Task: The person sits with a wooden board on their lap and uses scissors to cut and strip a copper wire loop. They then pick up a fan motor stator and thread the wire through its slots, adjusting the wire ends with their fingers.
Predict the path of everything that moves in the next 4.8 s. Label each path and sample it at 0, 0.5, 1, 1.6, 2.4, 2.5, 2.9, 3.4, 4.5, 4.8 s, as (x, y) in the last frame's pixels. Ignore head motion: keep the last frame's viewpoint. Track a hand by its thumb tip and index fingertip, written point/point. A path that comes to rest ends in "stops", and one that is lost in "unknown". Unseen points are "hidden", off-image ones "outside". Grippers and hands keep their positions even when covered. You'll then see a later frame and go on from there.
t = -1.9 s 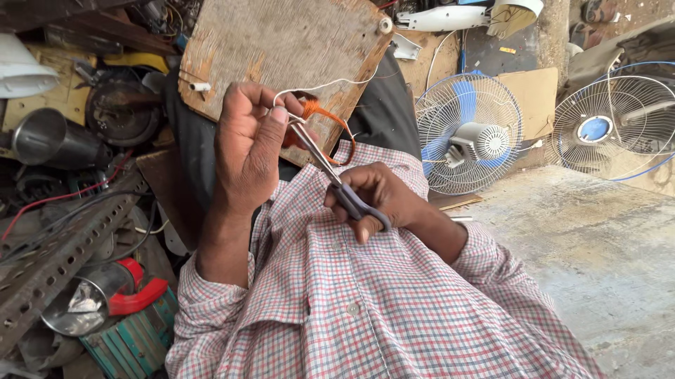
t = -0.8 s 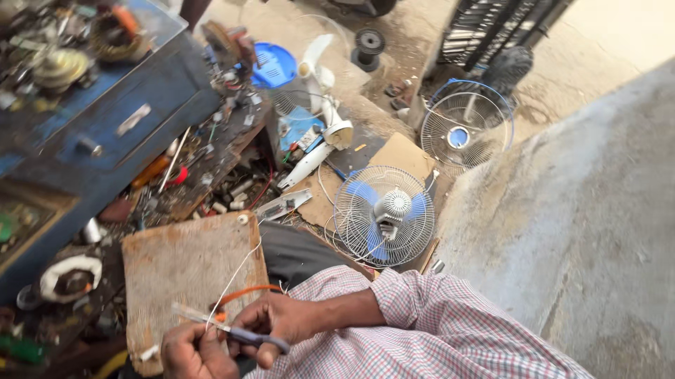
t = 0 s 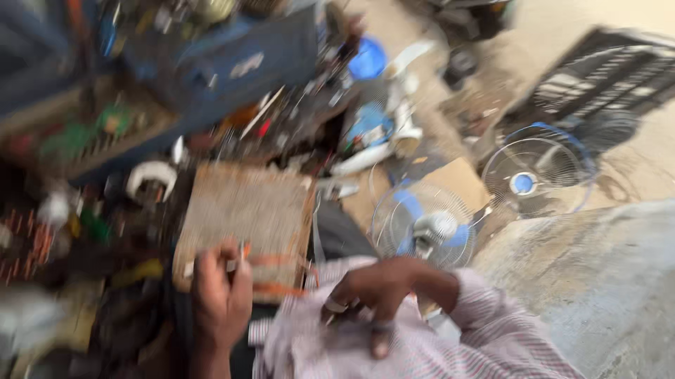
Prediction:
scissors with dark handles: (335, 308) (355, 268) (334, 273) stops
copper wire coil loop: (272, 274) (221, 266) (197, 271) (230, 278) (245, 293) (247, 287) (285, 258) (246, 247) (238, 211) (234, 214)
left hand: (244, 264)/(234, 248) (185, 265)/(159, 234) (185, 274)/(165, 217) (219, 278)/(213, 217) (231, 265)/(219, 225) (236, 257)/(230, 229) (258, 274)/(262, 249) (167, 322)/(171, 259) (314, 262)/(300, 240) (326, 218)/(306, 196)
right hand: (381, 354)/(326, 323) (377, 294)/(365, 269) (360, 298)/(353, 282) (282, 226)/(278, 220) (258, 260)/(251, 247) (260, 241)/(257, 240) (300, 167)/(298, 187) (335, 169)/(331, 179) (322, 124)/(310, 164) (334, 132)/(318, 166)

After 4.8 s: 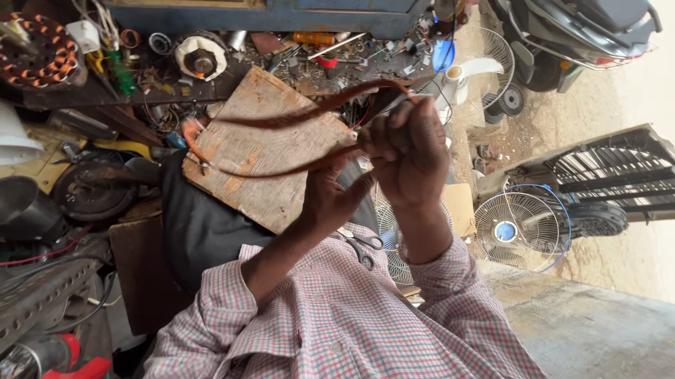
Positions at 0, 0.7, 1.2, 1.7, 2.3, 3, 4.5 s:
copper wire coil loop: (301, 135) (371, 171) (364, 190) (375, 200) (397, 187) (379, 195) (320, 258)
left hand: (369, 181)/(361, 153) (289, 202)/(293, 200) (286, 203)/(287, 203) (309, 232)/(317, 231) (292, 215)/(294, 209) (270, 200)/(293, 188) (265, 245)/(273, 220)
right hand: (436, 102)/(407, 127) (506, 148)/(468, 179) (476, 190)/(464, 212) (500, 189)/(478, 213) (522, 182)/(496, 206) (500, 187)/(477, 212) (372, 253)/(369, 242)

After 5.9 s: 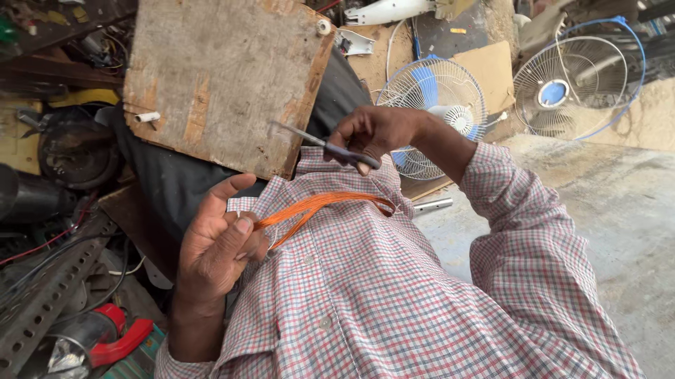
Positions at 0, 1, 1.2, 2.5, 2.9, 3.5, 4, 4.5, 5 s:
scissors with dark handles: (329, 147) (326, 170) stops
copper wire coil loop: (320, 208) (305, 157) (291, 170) (315, 150) (347, 139) (342, 161) (347, 165) (346, 170) (341, 172)
left hand: (246, 221)/(252, 179) (232, 168)/(237, 128) (245, 172)/(250, 132) (254, 146)/(261, 139) (298, 141)/(305, 138) (311, 134)/(310, 130) (319, 150)/(318, 145) (317, 158)/(313, 145) (319, 150)/(312, 143)
right hand: (360, 174)/(327, 161) (299, 209)/(298, 201) (302, 174)/(307, 151) (336, 130)/(323, 143) (356, 90)/(333, 105) (361, 161)/(346, 134) (361, 157)/(350, 144) (358, 153)/(349, 141) (356, 154)/(348, 141)

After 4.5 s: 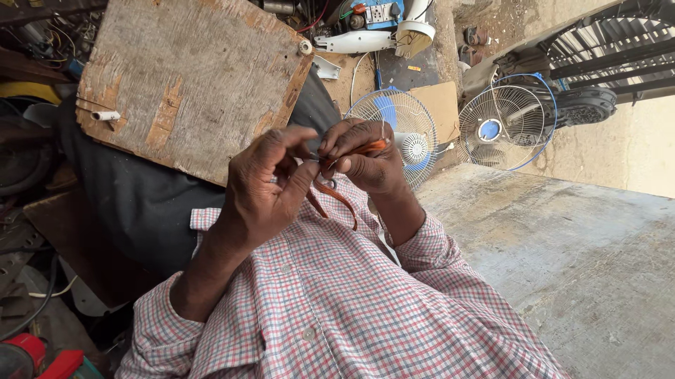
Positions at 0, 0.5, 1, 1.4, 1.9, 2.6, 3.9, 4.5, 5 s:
copper wire coil loop: (335, 179) (331, 181) (332, 176) (333, 176) (338, 177) (340, 163) (358, 154) (355, 154) (351, 154)
left hand: (310, 165)/(307, 152) (314, 157)/(307, 150) (313, 160)/(305, 148) (313, 162)/(303, 153) (314, 158)/(308, 151) (325, 165)/(317, 157) (353, 164)/(344, 157) (347, 159)/(339, 153) (337, 160)/(327, 152)
right hand: (346, 164)/(338, 152) (345, 165)/(336, 153) (354, 161)/(346, 150) (354, 158)/(347, 146) (330, 169)/(322, 150) (369, 129)/(350, 123) (372, 131)/(355, 131) (368, 138)/(351, 135) (365, 138)/(354, 133)

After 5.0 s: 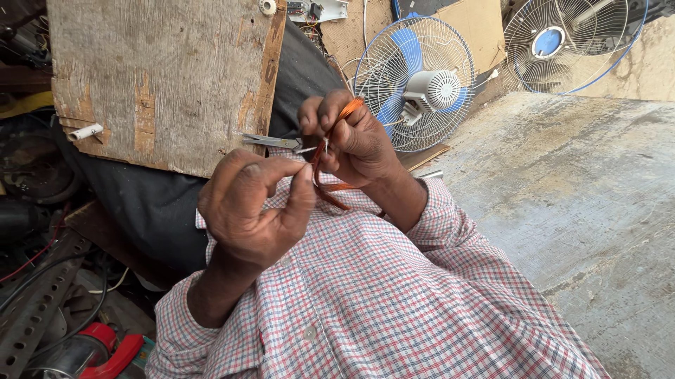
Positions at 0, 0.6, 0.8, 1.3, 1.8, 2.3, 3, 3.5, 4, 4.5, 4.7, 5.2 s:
copper wire coil loop: (327, 154) (333, 166) (329, 166) (328, 165) (323, 168) (320, 168) (325, 143) (331, 143) (331, 142) (322, 152) (329, 128) (320, 119)
left hand: (310, 166)/(294, 161) (309, 159)/(296, 157) (305, 160)/(292, 157) (299, 158)/(286, 155) (296, 158)/(285, 154) (297, 153)/(284, 150) (319, 157)/(307, 154) (326, 155)/(315, 152) (315, 148)/(303, 140) (302, 125)/(293, 125) (313, 132)/(302, 134) (311, 131)/(305, 131)
right hand: (343, 129)/(330, 124) (330, 152)/(322, 147) (325, 154)/(313, 144) (323, 143)/(315, 138) (314, 147)/(309, 144) (316, 142)/(309, 139) (341, 115)/(325, 114) (345, 118)/(328, 118) (346, 117)/(332, 116) (345, 130)/(350, 111) (340, 138)/(347, 117) (310, 149)/(328, 130)

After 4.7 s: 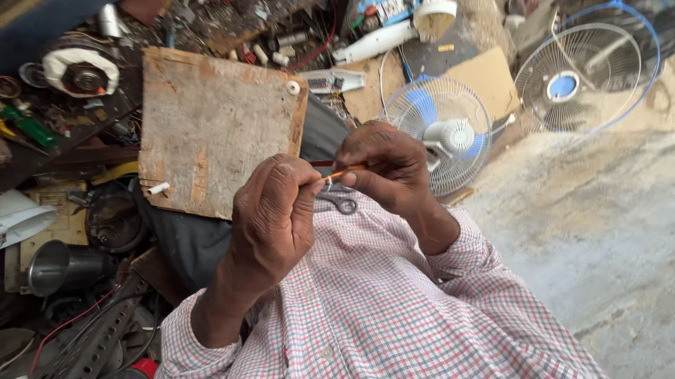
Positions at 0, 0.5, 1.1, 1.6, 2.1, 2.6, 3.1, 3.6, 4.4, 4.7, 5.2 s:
copper wire coil loop: (332, 174) (331, 169) (325, 161) (317, 160) (306, 159) (303, 161) (304, 161) (305, 160) (304, 162) (302, 165) (297, 166)
left hand: (318, 177)/(309, 178) (323, 178)/(317, 179) (322, 171)/(317, 170) (313, 168)/(305, 167) (310, 179)/(309, 170) (312, 177)/(308, 170) (311, 173)/(305, 168) (314, 173)/(307, 167) (308, 169)/(302, 164) (301, 166)/(295, 164) (294, 179)/(291, 175)
right hand: (344, 182)/(349, 164) (324, 194)/(338, 177) (333, 185)/(340, 174) (327, 181)/(332, 173) (319, 182)/(323, 175) (319, 182)/(318, 179) (320, 176)/(318, 163) (320, 172)/(322, 170) (317, 173)/(315, 171) (308, 185)/(306, 174) (310, 186)/(306, 175)

